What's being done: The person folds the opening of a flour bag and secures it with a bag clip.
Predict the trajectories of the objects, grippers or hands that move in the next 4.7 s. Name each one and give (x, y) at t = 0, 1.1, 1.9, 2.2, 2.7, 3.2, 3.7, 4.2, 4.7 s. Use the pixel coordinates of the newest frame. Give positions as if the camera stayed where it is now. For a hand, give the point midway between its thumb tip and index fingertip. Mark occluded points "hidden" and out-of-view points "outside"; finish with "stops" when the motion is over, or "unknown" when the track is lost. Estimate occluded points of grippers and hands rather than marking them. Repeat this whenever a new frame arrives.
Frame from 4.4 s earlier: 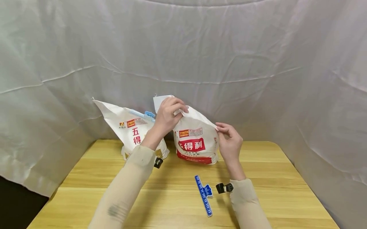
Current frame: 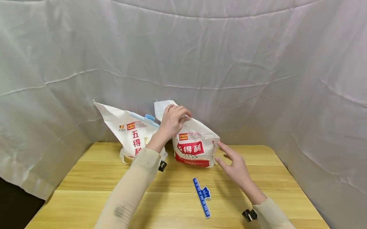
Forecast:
dark blue bag clip: (202, 197) (202, 197) (202, 197) (202, 196) (205, 190) (209, 181) (215, 168) (219, 155) (218, 144)
right hand: (218, 150) (207, 181) (206, 191) (206, 190) (209, 186) (214, 177) (221, 165) (226, 153) (225, 142)

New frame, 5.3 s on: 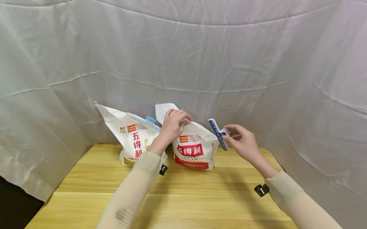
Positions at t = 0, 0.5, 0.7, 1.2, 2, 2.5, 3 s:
dark blue bag clip: (219, 134) (216, 127) (214, 126) (209, 125) (203, 130) stops
right hand: (225, 133) (222, 125) (221, 125) (216, 126) (210, 130) (207, 131) (206, 128)

